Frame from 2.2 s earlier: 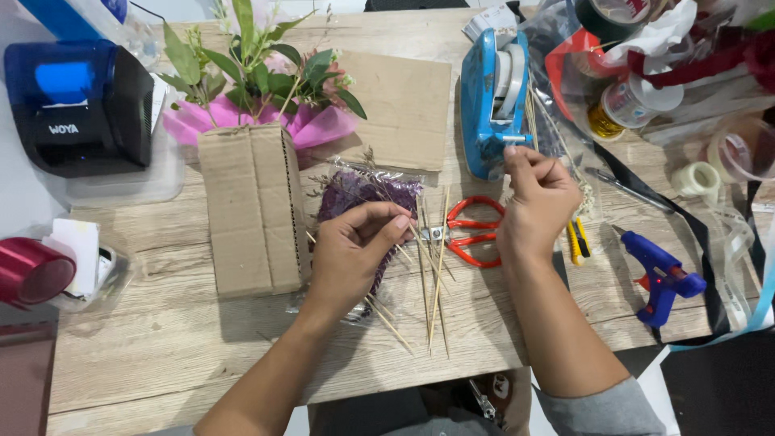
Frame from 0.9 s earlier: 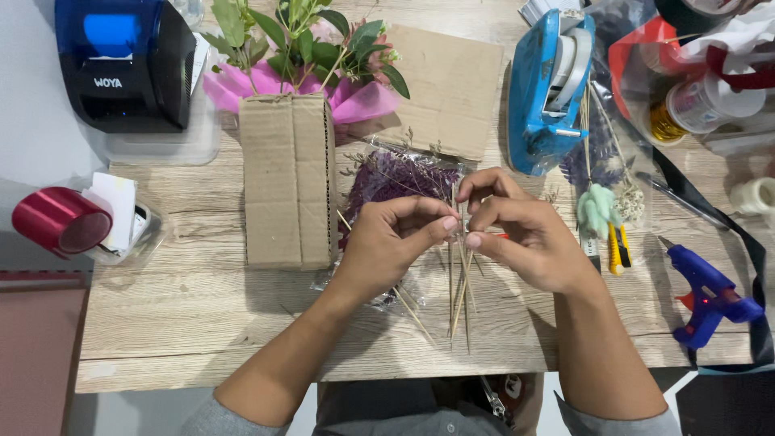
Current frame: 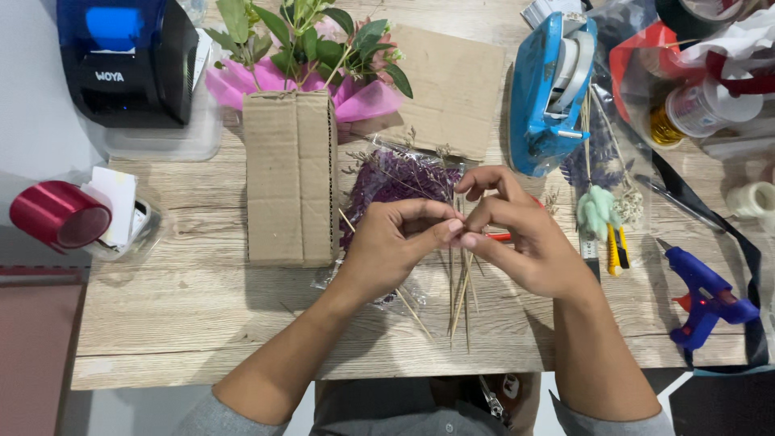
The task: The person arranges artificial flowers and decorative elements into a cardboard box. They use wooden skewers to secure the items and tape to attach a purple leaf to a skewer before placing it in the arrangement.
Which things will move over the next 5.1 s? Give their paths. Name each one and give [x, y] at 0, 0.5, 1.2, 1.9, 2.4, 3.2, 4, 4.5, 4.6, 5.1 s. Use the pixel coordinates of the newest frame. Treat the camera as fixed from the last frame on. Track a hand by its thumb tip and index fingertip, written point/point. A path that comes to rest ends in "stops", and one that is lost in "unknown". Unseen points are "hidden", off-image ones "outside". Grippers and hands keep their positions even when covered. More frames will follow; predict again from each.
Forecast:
wooden skewer with dried grass tip: [458, 228] [447, 217] [448, 209] [440, 206] [446, 208] [454, 207] [452, 210] [458, 215] [462, 214] [498, 185]
piece of clear tape: [461, 234] [451, 218] [451, 207] [441, 207] [449, 208] [455, 204] hidden hidden hidden hidden
left hand: [459, 226]/[460, 216] [451, 210]/[449, 203] [449, 207]/[450, 192] [439, 197]/[431, 185] [443, 202]/[437, 189] [456, 211]/[432, 157] [449, 202]/[408, 138] [457, 210]/[439, 153] [458, 207]/[434, 147] [285, 139]/[209, 116]
right hand: [465, 237]/[471, 243] [451, 216]/[479, 178] [449, 208]/[454, 209] [449, 212]/[443, 211] [459, 206]/[459, 209] [462, 206]/[456, 202] [455, 209]/[456, 205] [459, 226]/[473, 220] [461, 221]/[477, 215] [510, 179]/[491, 154]

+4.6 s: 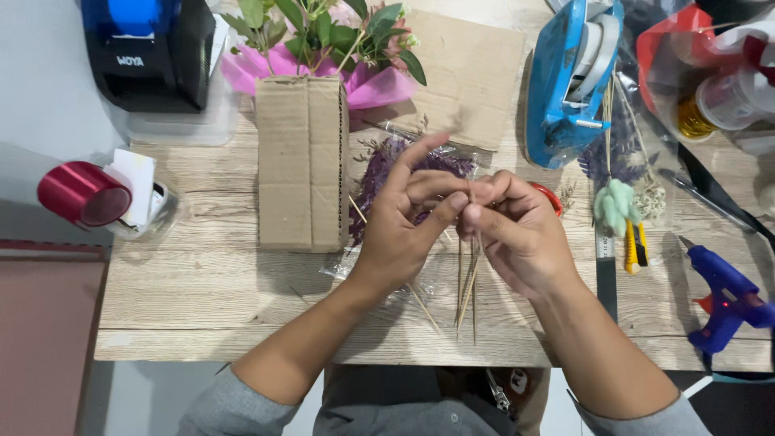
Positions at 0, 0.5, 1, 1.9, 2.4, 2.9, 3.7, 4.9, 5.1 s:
cardboard box with flower arrangement: [303, 138] [302, 138] [368, 127] [408, 146] [418, 153] [421, 161] [417, 169] [333, 117] [334, 122]
wooden skewer with dried grass tip: [470, 203] [509, 175] [529, 141] [397, 16] [387, 16] [401, 16] [375, 32] outside [303, 18]
left hand: [465, 196]/[444, 134] [294, 124]/[222, 101] [374, 153]/[307, 95] [411, 189]/[341, 101] [392, 162]/[346, 94] [418, 77]/[405, 53] [406, 93]/[395, 81] [328, 108]/[277, 81] [324, 112]/[281, 98]
right hand: [469, 211]/[486, 205] [521, 169]/[504, 143] [540, 126]/[535, 114] [408, 23]/[408, 5] [432, 176]/[477, 87] [435, 189]/[478, 101] [429, 196]/[469, 105] [514, 140]/[524, 134] [478, 181]/[496, 165]

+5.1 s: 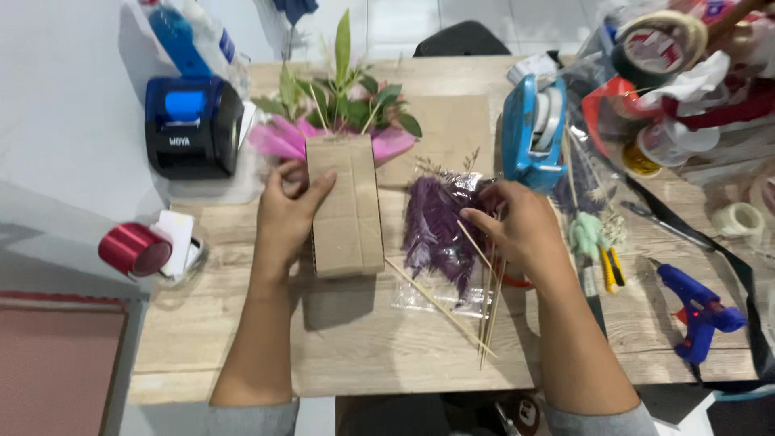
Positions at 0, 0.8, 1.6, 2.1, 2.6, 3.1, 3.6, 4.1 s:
cardboard box with flower arrangement: [343, 182] [329, 192] stops
clear bag of purple fern leaves: [444, 236] [459, 234] [362, 163] [428, 163] [439, 183] [450, 185] [430, 161] [427, 162]
clear sleeve of mint and white dried flowers: [585, 196] [585, 196] [585, 196] [585, 196] [585, 196] [591, 189] [583, 146] [504, 197]
dark blue-violet fern sprig: [581, 182] [581, 182] [581, 182] [581, 182] [581, 182] [581, 182] [581, 174] [582, 165]
brown dried grass sprig: [453, 182] [462, 187] [467, 155] [467, 155] [467, 155] [467, 155] [467, 155] hidden
left hand: [336, 175]/[299, 166] [442, 231]/[410, 173] [352, 197]/[340, 182] [447, 234]/[434, 205] [456, 227]/[447, 216] [458, 234]/[450, 221] [441, 224]/[434, 209] [439, 231]/[429, 214]
right hand: [466, 221]/[479, 207] [467, 218]/[464, 218] [469, 199]/[471, 158] [509, 173]/[519, 163] [491, 204]/[497, 185] [579, 187]/[624, 160] [575, 175]/[603, 153] [568, 177]/[578, 180]

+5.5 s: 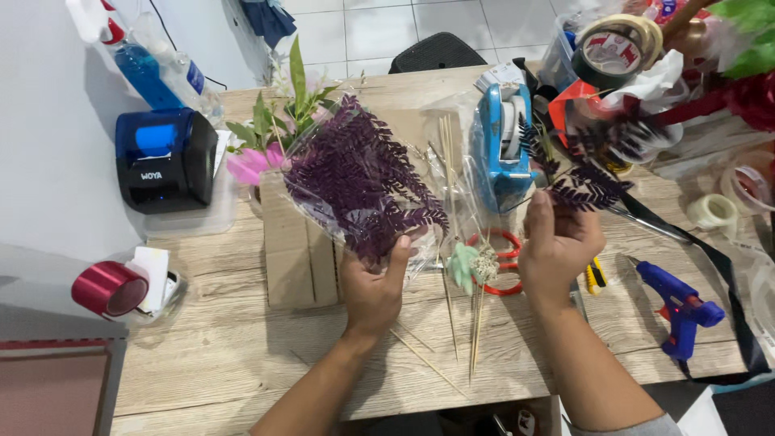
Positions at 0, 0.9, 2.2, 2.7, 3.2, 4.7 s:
clear bag of purple fern leaves: [361, 184] [368, 187] [408, 205] [502, 238] [434, 217] [421, 170]
dark blue-violet fern sprig: [587, 163] [596, 154] [554, 160] [550, 171] stops
left hand: [403, 247]/[391, 230] [418, 242]/[400, 223] [398, 238]/[408, 237] [381, 241]/[396, 211] [407, 239]/[411, 224] [430, 253]/[405, 209]
right hand: [539, 191]/[538, 206] [573, 185]/[574, 201] [538, 190]/[551, 197] [503, 222]/[511, 223] [507, 215]/[490, 185] [499, 207]/[494, 203]

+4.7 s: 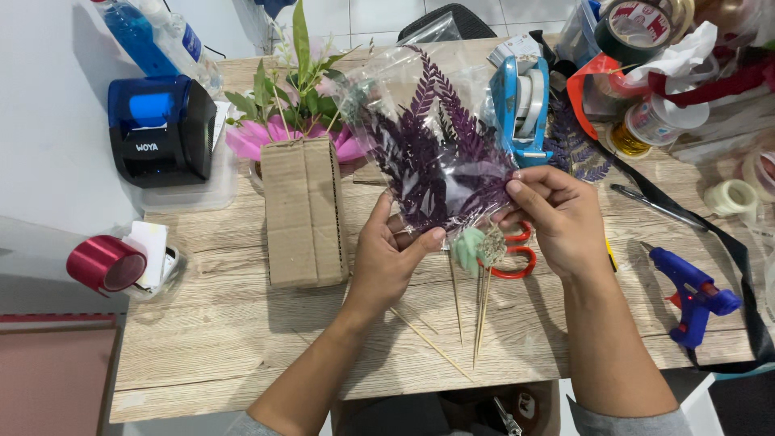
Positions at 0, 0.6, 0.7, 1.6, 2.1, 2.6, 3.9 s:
clear bag of purple fern leaves: [434, 145] [554, 147] [472, 194] [447, 304] [454, 311] [445, 303] [434, 313]
left hand: [442, 233]/[415, 186] [471, 268]/[446, 188] [470, 276]/[448, 192] [438, 243]/[453, 238] [446, 253]/[442, 261] [448, 242]/[441, 209] [445, 232]/[436, 225]
right hand: [515, 187]/[510, 182] [545, 202]/[548, 191] [479, 240]/[479, 215] [440, 237]/[439, 223] [458, 227]/[457, 224] [455, 224]/[451, 222] [562, 206]/[573, 211]

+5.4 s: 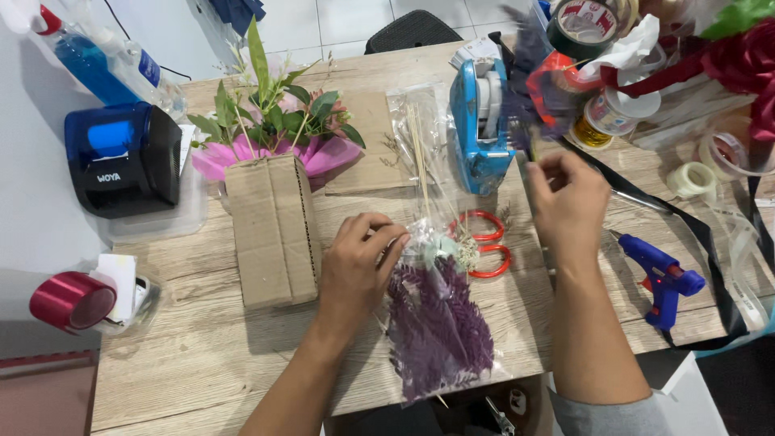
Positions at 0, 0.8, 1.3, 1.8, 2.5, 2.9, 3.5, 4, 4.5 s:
clear bag of purple fern leaves: [436, 317] [424, 305] [414, 267] [415, 304] [409, 315] [410, 317] [416, 272] [373, 288] [373, 288]
dark blue-violet fern sprig: [533, 97] [518, 156] stops
single purple fern leaf: hidden hidden hidden hidden [447, 266] [493, 204] [496, 202] [391, 206] [360, 193]
left hand: [405, 237]/[405, 235] [373, 214]/[377, 209] [416, 261]/[399, 214] [425, 297]/[440, 230] [424, 308]/[447, 243] [426, 304]/[433, 235] [417, 243]/[370, 191] [411, 234]/[405, 221] [386, 219]/[380, 206]
right hand: [527, 168]/[534, 171] [444, 249]/[444, 251] [491, 189]/[498, 174] [485, 237]/[465, 229] [462, 266]/[459, 269] [512, 185]/[513, 184] [516, 175]/[517, 175] [449, 235]/[462, 250] [424, 290]/[438, 299]

